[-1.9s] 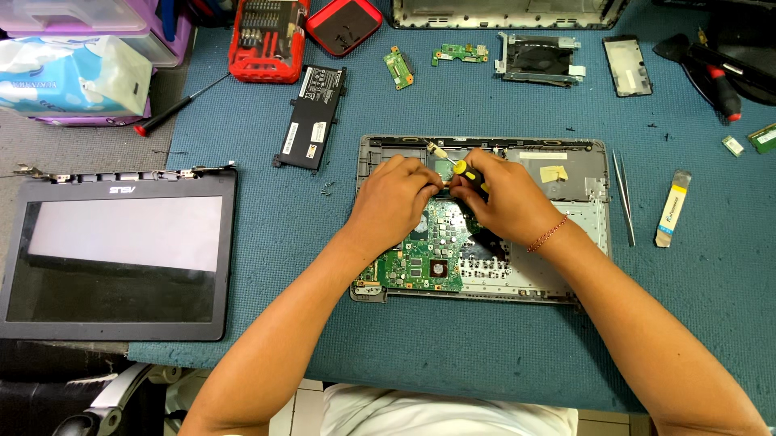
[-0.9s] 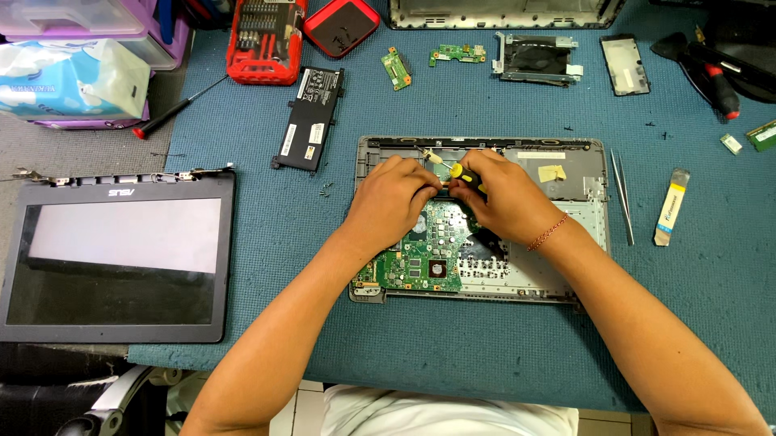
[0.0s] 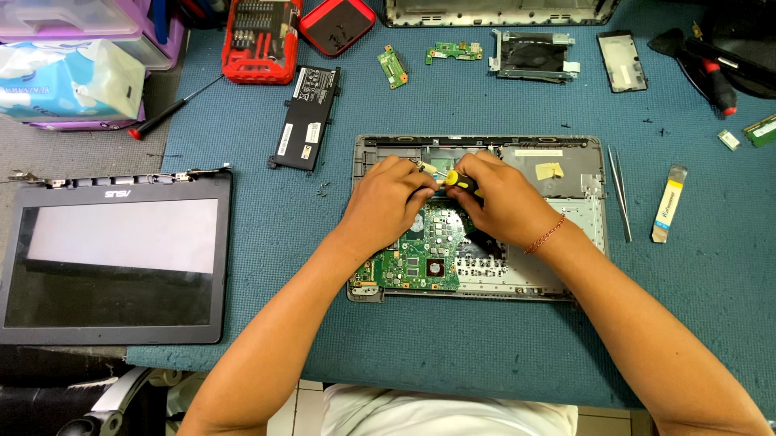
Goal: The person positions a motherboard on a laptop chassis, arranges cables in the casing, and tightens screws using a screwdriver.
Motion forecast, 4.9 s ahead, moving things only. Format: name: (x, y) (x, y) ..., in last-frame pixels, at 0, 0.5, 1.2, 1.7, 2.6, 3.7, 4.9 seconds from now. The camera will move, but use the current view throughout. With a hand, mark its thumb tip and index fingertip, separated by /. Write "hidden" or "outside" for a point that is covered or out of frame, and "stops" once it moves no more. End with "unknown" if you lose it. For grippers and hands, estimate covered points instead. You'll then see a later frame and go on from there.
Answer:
yellow and black screwdriver: (452, 178) (453, 177) (464, 154) (527, 121) (476, 188) (485, 171) (634, 150)
left hand: (430, 191)/(430, 190) (431, 197)/(430, 193) (430, 190)/(436, 176) (419, 185)/(424, 169) (421, 192)/(424, 175) (416, 199)/(431, 184) (390, 168)/(372, 138)
right hand: (457, 190)/(459, 183) (455, 199)/(460, 186) (455, 192)/(466, 180) (496, 161)/(514, 154) (492, 204)/(484, 192) (496, 197)/(499, 183) (628, 192)/(630, 182)

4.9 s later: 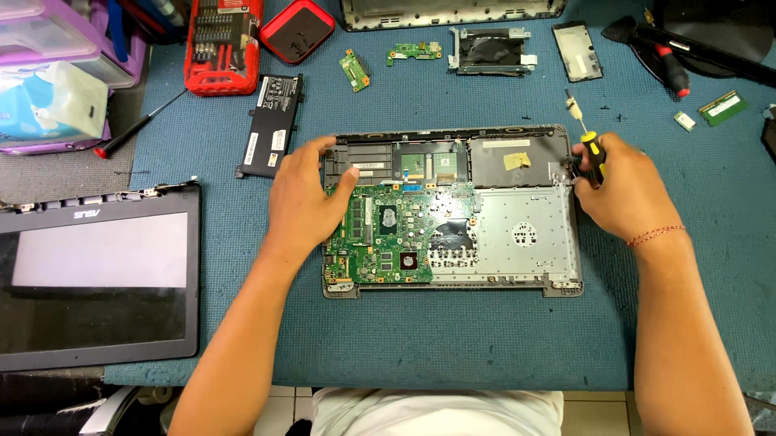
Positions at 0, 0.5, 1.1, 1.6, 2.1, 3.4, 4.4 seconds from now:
yellow and black screwdriver: (589, 139) (630, 134) (497, 194) stops
silver metal tweezers: hidden (616, 207) (627, 172) stops
left hand: (353, 172)/(334, 143) (392, 194)/(385, 156) (436, 258)/(434, 207) (437, 271)/(433, 206) (434, 283)/(433, 208) (409, 277)/(405, 190) (419, 280)/(420, 198)
right hand: (587, 180)/(589, 170) (635, 177)/(636, 166) (480, 211)/(499, 207) stops

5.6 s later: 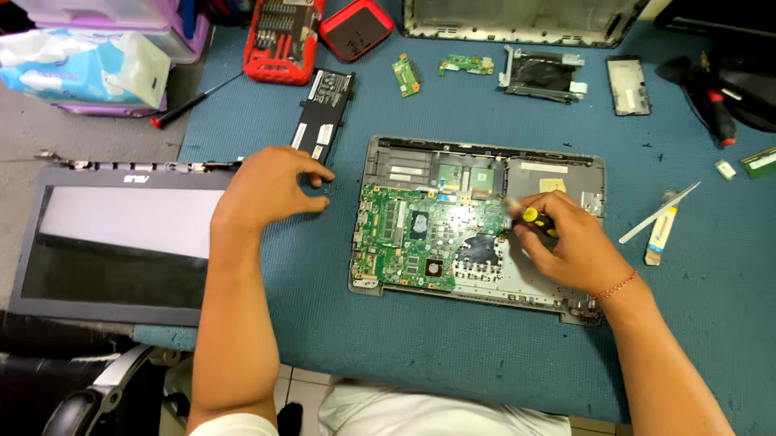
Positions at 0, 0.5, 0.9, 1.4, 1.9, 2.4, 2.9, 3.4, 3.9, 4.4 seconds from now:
yellow and black screwdriver: (531, 214) (529, 214) (523, 213) (495, 237) (493, 237) (564, 188) (635, 151) (655, 151) (747, 171) (721, 193)
left hand: (322, 201)/(328, 181) (323, 201)/(327, 179) (365, 178)/(371, 155) (457, 231)/(457, 223) (456, 229)/(459, 225) (450, 217)/(449, 183) (366, 163)/(376, 140) (365, 164)/(379, 142) (382, 173)/(395, 150) (383, 174)/(394, 152)
right hand: (519, 228)/(530, 225) (535, 231)/(536, 216) (538, 230)/(522, 213) (514, 252)/(498, 230) (512, 252)/(496, 231) (574, 209)/(574, 183) (645, 167)/(648, 151) (666, 169)/(671, 152) (749, 193)/(767, 175) (724, 211)/(741, 199)

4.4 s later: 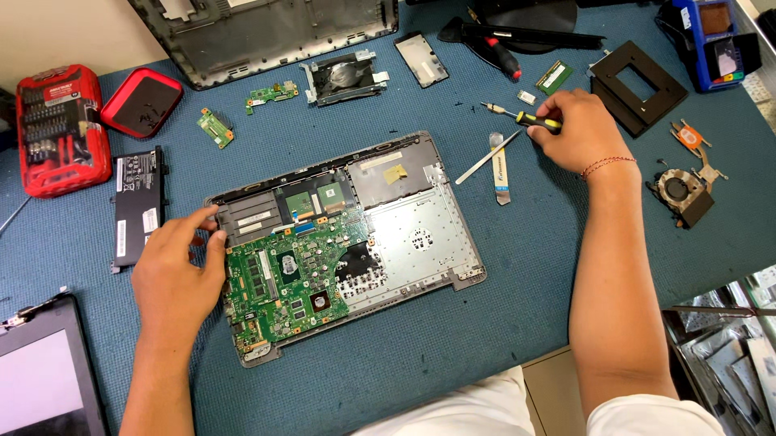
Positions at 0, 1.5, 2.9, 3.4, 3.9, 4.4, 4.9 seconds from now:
yellow and black screwdriver: (525, 119) hidden (323, 226) (364, 177) (242, 270) (187, 263) (181, 271)
left hand: (216, 236)/(216, 209) (149, 291)/(149, 276) (241, 228)/(251, 223) (171, 217)/(177, 203) (57, 233)/(27, 206) (33, 243)/(7, 216) (60, 240)/(50, 216)
right hand: (534, 132)/(540, 118) (492, 110)/(478, 93) (345, 229)/(324, 220) (385, 184)/(367, 166) (268, 272)/(235, 260) (211, 263)/(180, 256) (214, 273)/(176, 268)

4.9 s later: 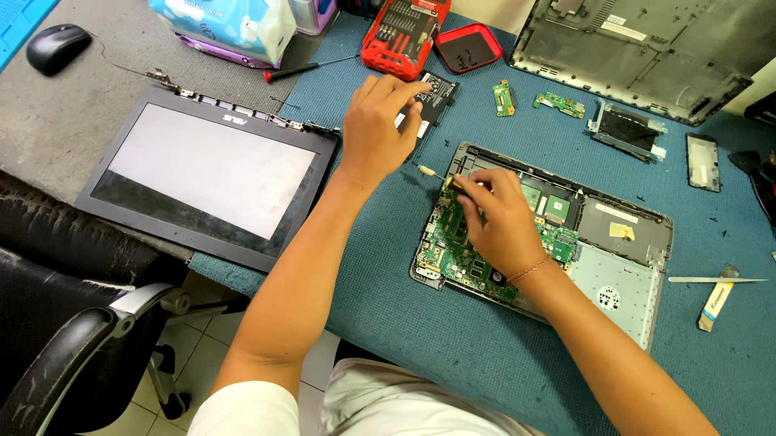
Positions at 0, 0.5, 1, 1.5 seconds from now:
yellow and black screwdriver: (450, 180) (546, 208) (560, 231) (562, 231)
left hand: (415, 105)/(430, 87) (506, 192)/(518, 182) (528, 210)/(530, 206) (527, 212)/(520, 210)
right hand: (463, 199)/(456, 176) (558, 220)/(556, 203) (573, 244)/(571, 226) (575, 243)/(572, 225)

